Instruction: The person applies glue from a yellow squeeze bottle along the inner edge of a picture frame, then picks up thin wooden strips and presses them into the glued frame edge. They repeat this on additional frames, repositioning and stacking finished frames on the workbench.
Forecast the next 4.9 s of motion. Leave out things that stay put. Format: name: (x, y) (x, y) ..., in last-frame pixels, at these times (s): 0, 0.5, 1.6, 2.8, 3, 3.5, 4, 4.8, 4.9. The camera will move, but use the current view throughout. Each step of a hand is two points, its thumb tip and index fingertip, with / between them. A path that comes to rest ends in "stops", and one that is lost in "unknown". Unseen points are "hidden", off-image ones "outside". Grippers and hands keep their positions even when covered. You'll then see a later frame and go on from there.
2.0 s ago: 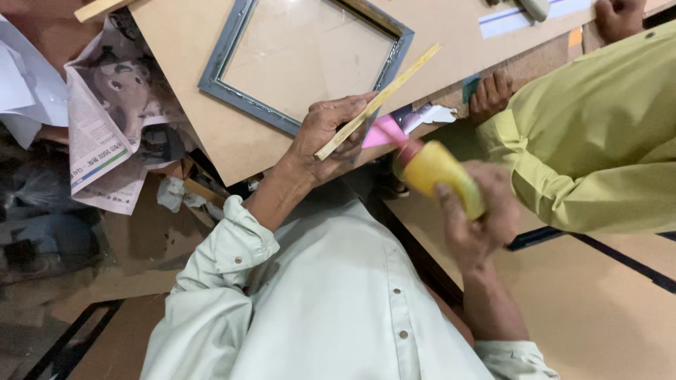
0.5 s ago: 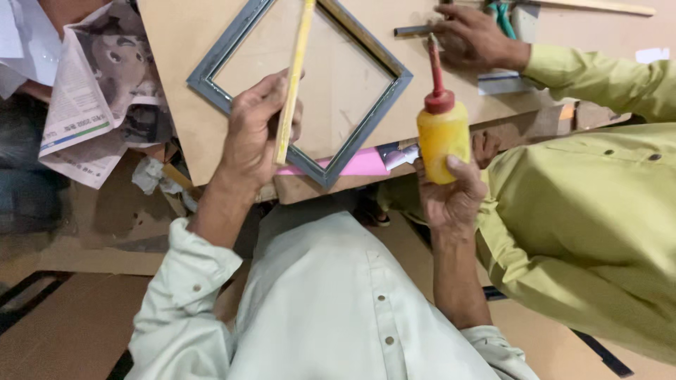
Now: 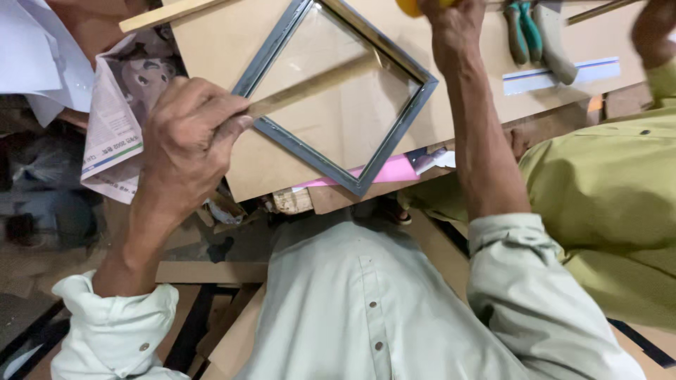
short thin wooden strip: (312, 87) (314, 149) (309, 142) (289, 172) (287, 173) (277, 176) (274, 177) (290, 176) (297, 176)
left hand: (251, 118)/(249, 110) (289, 142)/(291, 137) (282, 154)/(267, 121) (290, 159)/(263, 124) (287, 161)/(262, 128) (294, 170)/(264, 127) (296, 171)/(263, 130) (301, 166)/(266, 126) (303, 163)/(267, 124)

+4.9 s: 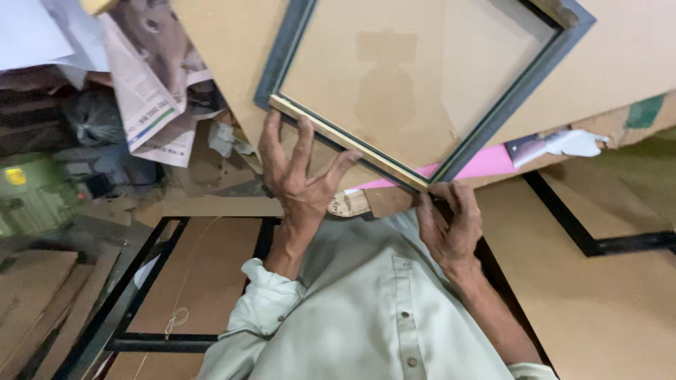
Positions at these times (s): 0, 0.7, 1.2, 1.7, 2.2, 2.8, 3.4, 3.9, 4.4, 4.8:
short thin wooden strip: (350, 144) (339, 127) stops
left hand: (360, 155)/(310, 115) (310, 148)/(223, 124) (387, 101)/(313, 40) outside outside outside unknown
right hand: (422, 196)/(440, 189) (577, 179)/(651, 167) outside outside outside outside unknown

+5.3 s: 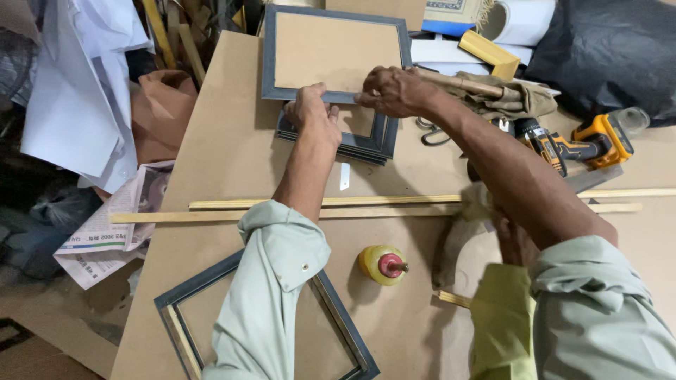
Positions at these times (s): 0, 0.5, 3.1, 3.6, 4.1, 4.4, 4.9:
smaller grey picture frame: (336, 55) (338, 49) (331, 86) (282, 165) (233, 244) (200, 297) outside
clear glass pane: hidden hidden (331, 82) (280, 162) (231, 239) (199, 289) outside
green-handled pliers: (496, 346) (496, 346) (496, 346) (496, 346) (491, 342) (550, 316) (595, 350)
hand saw with grey handle: (536, 347) (536, 347) (536, 347) (541, 340) (546, 334) (596, 298) (619, 314)
hand saw with curved wooden handle: (470, 211) (470, 211) (470, 211) (470, 211) (470, 211) (470, 211) (515, 236)
medium-length wooden strip: (456, 300) (456, 300) (456, 300) (456, 300) outside outside outside
left hand: (320, 84)/(310, 92) (325, 70)/(309, 73) (303, 88)/(302, 90) (160, 219)/(173, 204) unknown
right hand: (359, 95)/(369, 96) (345, 71)/(357, 64) (400, 79)/(399, 84) unknown

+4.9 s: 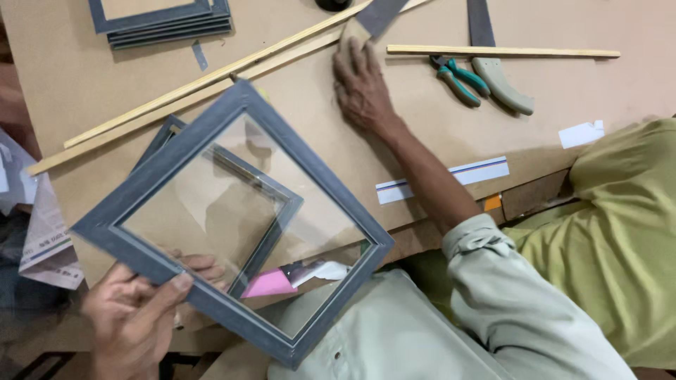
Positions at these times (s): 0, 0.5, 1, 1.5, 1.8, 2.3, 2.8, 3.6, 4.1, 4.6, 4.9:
yellow glue bottle with red nozzle: (254, 132) (254, 132) (254, 132) (254, 132) (254, 132) (257, 102) (463, 130) (369, 127) (361, 132) (419, 145) (401, 145)
smaller grey picture frame: (238, 222) (350, 195) (364, 179) (367, 165) (364, 165) (364, 165) (367, 159) (339, 203) stops
clear glass pane: (241, 224) (352, 195) (360, 161) (356, 64) (289, 10) (286, 35) hidden hidden hidden hidden hidden
left hand: (182, 275)/(180, 252) (318, 189)/(318, 175) (328, 153)/(328, 149) (339, 158)/(316, 139) (278, 172)/(252, 152) (276, 111)/(219, 73) (384, 242)/(375, 204) (324, 284)/(333, 262) stops
right hand: (334, 82)/(336, 50) (397, 102)/(403, 88) (356, 204)/(366, 177) (367, 101)/(357, 65) (303, 31)/outside (284, 54)/(278, 24) (465, 151)/(470, 122) (362, 130)/(387, 109) (355, 136)/(375, 115) (414, 151)/(434, 127) (401, 156)/(403, 120)

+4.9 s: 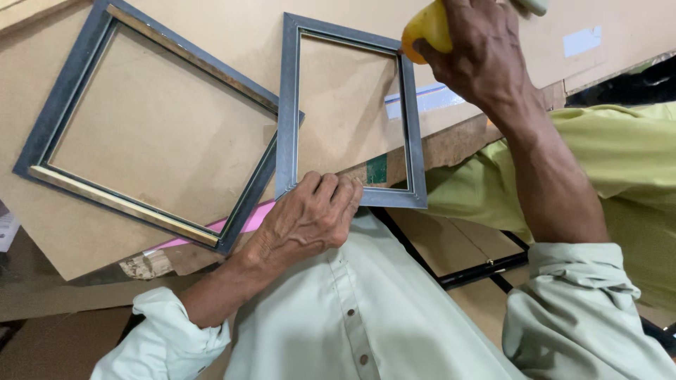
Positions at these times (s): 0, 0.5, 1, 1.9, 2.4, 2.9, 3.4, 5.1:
yellow glue bottle with red nozzle: (428, 32) (437, 148) (447, 172) (362, 110) (412, 85) (458, 14) (391, 151) hidden
smaller grey picture frame: (349, 114) (365, 127) (378, 113) (387, 110) (380, 106) (390, 89) (369, 80) (383, 81)
left hand: (340, 201)/(351, 175) (347, 215)/(361, 190) (357, 194)/(360, 176) (352, 194)/(350, 185) (353, 195)/(351, 186) (357, 193)/(353, 185) (352, 195)/(353, 183) (358, 181)/(355, 175)
right hand: (425, 48)/outside (428, 157)/(441, 122) (432, 182)/(454, 149) (355, 122)/(376, 84) (409, 92)/(433, 62) (459, 19)/outside (388, 152)/(415, 134) unknown

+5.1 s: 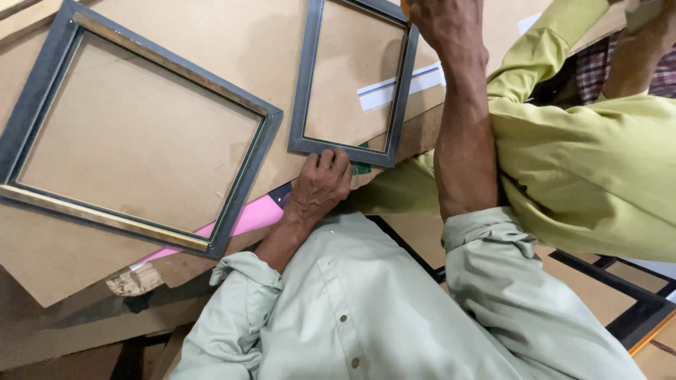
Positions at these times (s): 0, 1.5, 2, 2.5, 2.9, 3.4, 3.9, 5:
smaller grey picture frame: (353, 76) (347, 61) (347, 61) (347, 61) (352, 66) stops
clear glass pane: hidden outside outside outside (359, 64) (350, 67) stops
left hand: (341, 171)/(338, 167) (240, 10)/outside outside (188, 17)/outside (285, 45)/(289, 25) (302, 63)/(292, 35) (302, 70)/(289, 53) (313, 87)/(307, 59)

